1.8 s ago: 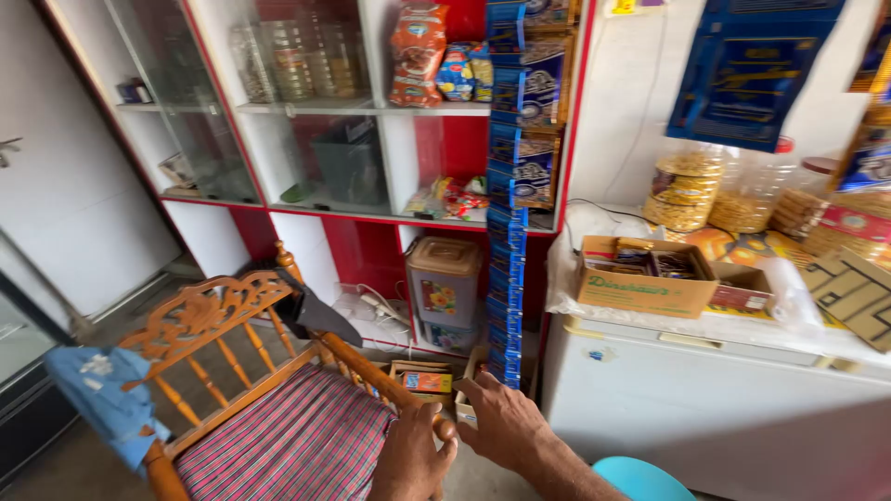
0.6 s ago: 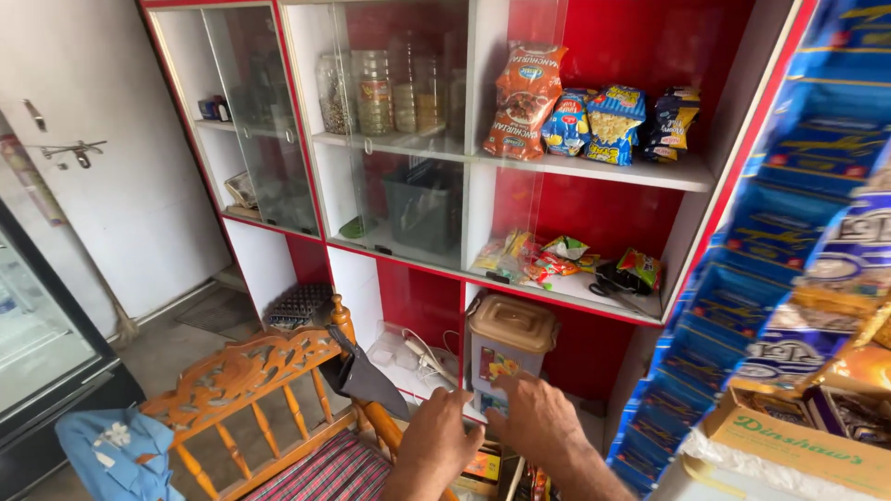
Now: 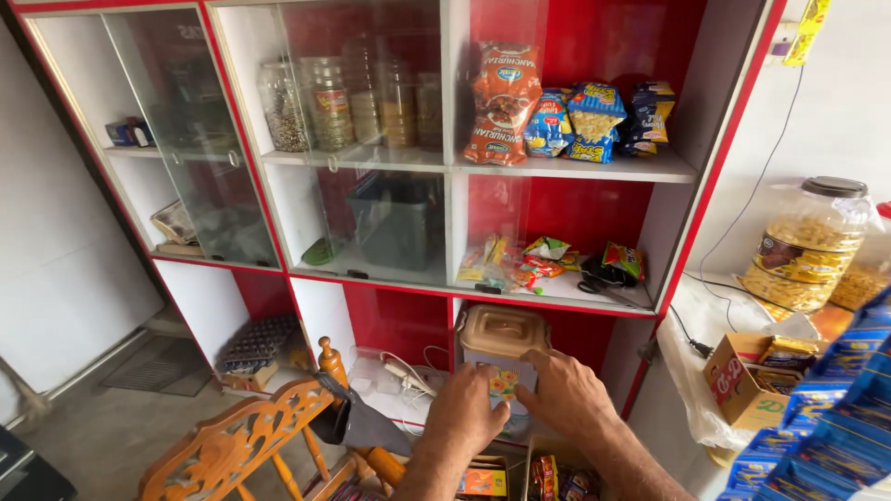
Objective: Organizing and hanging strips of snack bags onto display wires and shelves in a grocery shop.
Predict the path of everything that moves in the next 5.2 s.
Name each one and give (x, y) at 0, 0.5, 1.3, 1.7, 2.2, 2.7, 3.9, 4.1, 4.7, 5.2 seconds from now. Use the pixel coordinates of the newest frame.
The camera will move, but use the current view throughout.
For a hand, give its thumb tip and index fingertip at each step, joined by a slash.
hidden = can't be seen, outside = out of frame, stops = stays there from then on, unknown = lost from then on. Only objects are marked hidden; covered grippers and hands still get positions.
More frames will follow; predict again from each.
blue Pop Star popcorn bag strip: (593, 121) (593, 121) (593, 121) (593, 121) (593, 121) (593, 121) (600, 132) (599, 140) (606, 160) (591, 171)
left hand: (506, 405)/(490, 374) (523, 369)/(506, 341) (586, 252)/(577, 228) (580, 219)/(576, 198) (585, 192)/(577, 167) (594, 165)/(572, 121) (580, 157)/(557, 148) (573, 167)/(555, 161) (574, 155)/(559, 183) (592, 209)/(582, 220)
right hand: (519, 393)/(528, 360) (537, 344)/(544, 325) (592, 250)/(614, 219) (589, 217)/(610, 189) (590, 189)/(612, 164) (595, 163)/(625, 133) (608, 171)/(623, 178) (609, 167)/(623, 192) (595, 211)/(612, 217) (589, 211)/(623, 200)

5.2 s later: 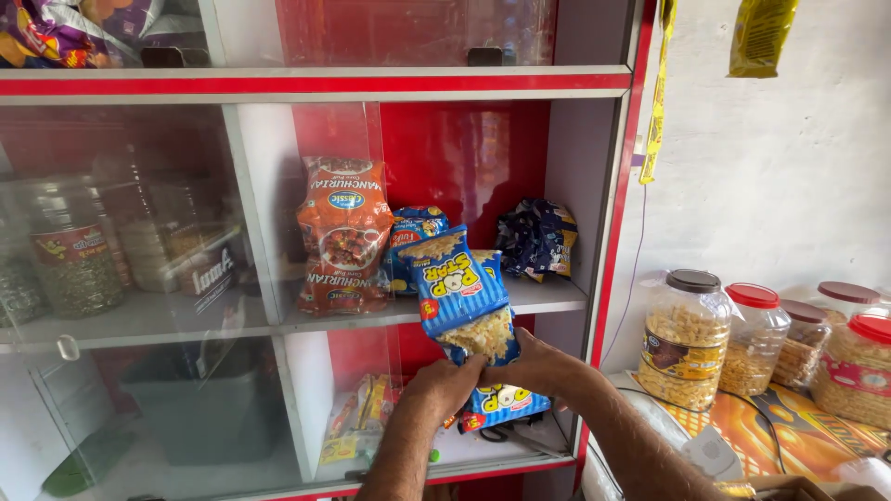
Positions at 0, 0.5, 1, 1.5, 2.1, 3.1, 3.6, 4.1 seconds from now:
blue Pop Star popcorn bag strip: (471, 317) (504, 467) outside outside outside outside outside outside
left hand: (481, 368)/(471, 374) (496, 414)/(470, 410) outside outside outside outside outside outside
right hand: (479, 382)/(516, 345) (507, 424)/(514, 410) outside outside outside outside outside outside

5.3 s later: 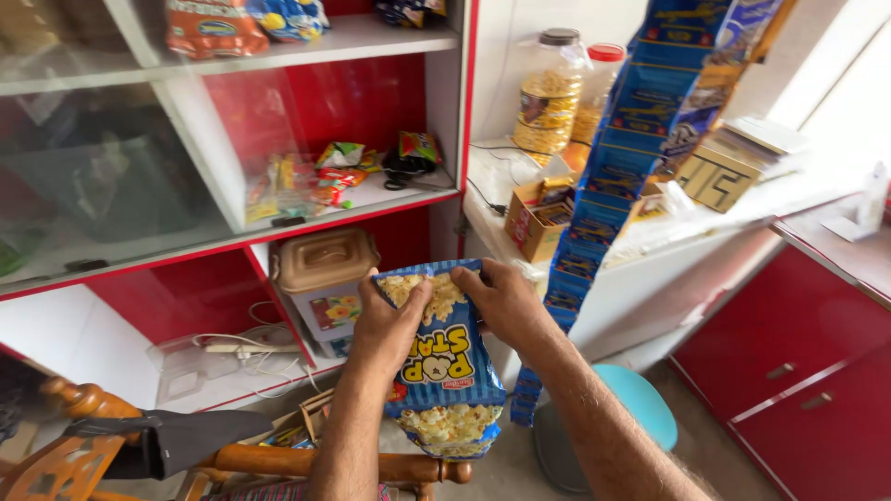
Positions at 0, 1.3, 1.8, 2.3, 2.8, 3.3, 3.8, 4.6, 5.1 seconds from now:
blue Pop Star popcorn bag strip: (443, 359) (488, 410) (378, 409) outside outside hidden hidden hidden hidden
left hand: (426, 284)/(371, 272) (465, 351)/(433, 338) (319, 355)/(296, 354) outside unknown
right hand: (457, 268)/(458, 286) (500, 387)/(493, 317) (381, 387)/(378, 338) (266, 488)/(234, 476) outside unknown

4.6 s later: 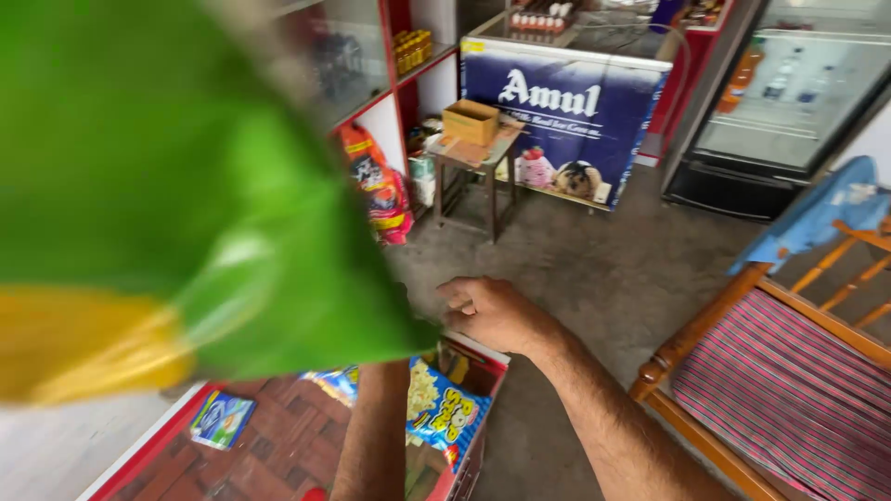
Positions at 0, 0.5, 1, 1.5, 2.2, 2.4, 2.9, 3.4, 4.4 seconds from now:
left hand: (402, 282)/(342, 275) (523, 282)/(489, 264) (775, 281)/(755, 262) outside outside outside unknown
right hand: (447, 321)/(442, 293) (555, 310)/(561, 273) (837, 296)/(873, 263) outside outside outside unknown

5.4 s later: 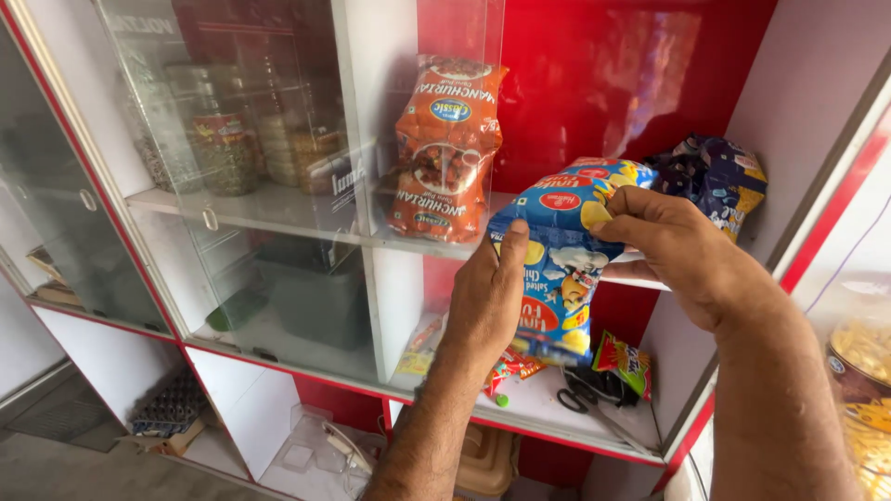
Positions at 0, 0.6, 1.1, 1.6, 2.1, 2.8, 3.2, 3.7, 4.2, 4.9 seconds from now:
blue Halke Fulke chips bag strip: (557, 257) (493, 427) outside (480, 494) (516, 456) outside outside hidden hidden hidden
left hand: (519, 225)/(518, 228) (467, 463)/(461, 391) (404, 439)/(432, 412) (466, 408)/(447, 390) (517, 363)/(527, 359) (316, 415)/(367, 398) outside unknown
right hand: (597, 222)/(583, 227) (543, 320)/(515, 330) outside/(471, 417) (489, 414)/(536, 365) (540, 336)/(558, 365) (417, 433)/(411, 428) outside unknown

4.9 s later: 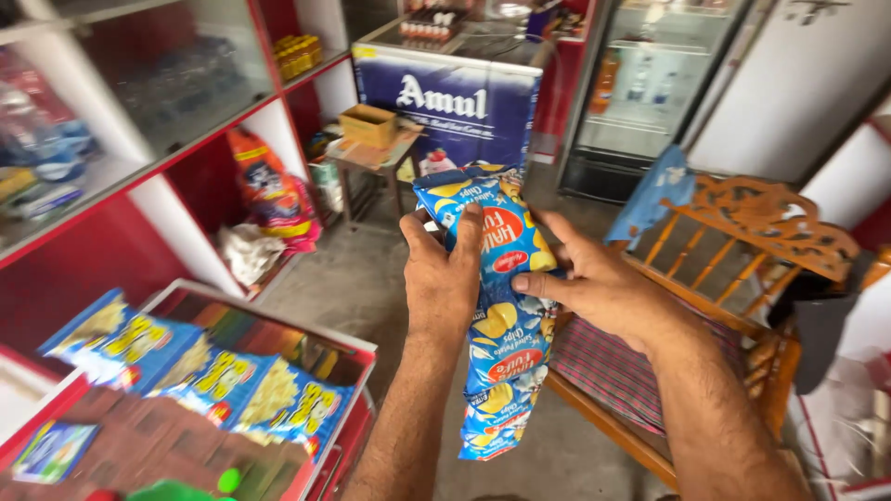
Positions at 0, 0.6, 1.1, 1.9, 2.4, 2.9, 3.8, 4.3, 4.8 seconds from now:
blue Halke Fulke chips bag strip: (498, 306) (193, 343) outside outside outside outside hidden hidden hidden
left hand: (475, 210)/(438, 215) (222, 248)/(139, 247) (147, 292)/(75, 292) (277, 278)/(241, 263) (263, 279)/(237, 262) (278, 278)/(261, 259) (661, 279)/(651, 266) (853, 325)/(845, 314) outside
right hand: (517, 283)/(520, 218) (278, 281)/(281, 222) (229, 352)/(217, 319) (289, 305)/(288, 270) (276, 302)/(280, 260) (285, 307)/(299, 256) (703, 287)/(747, 266) outside outside

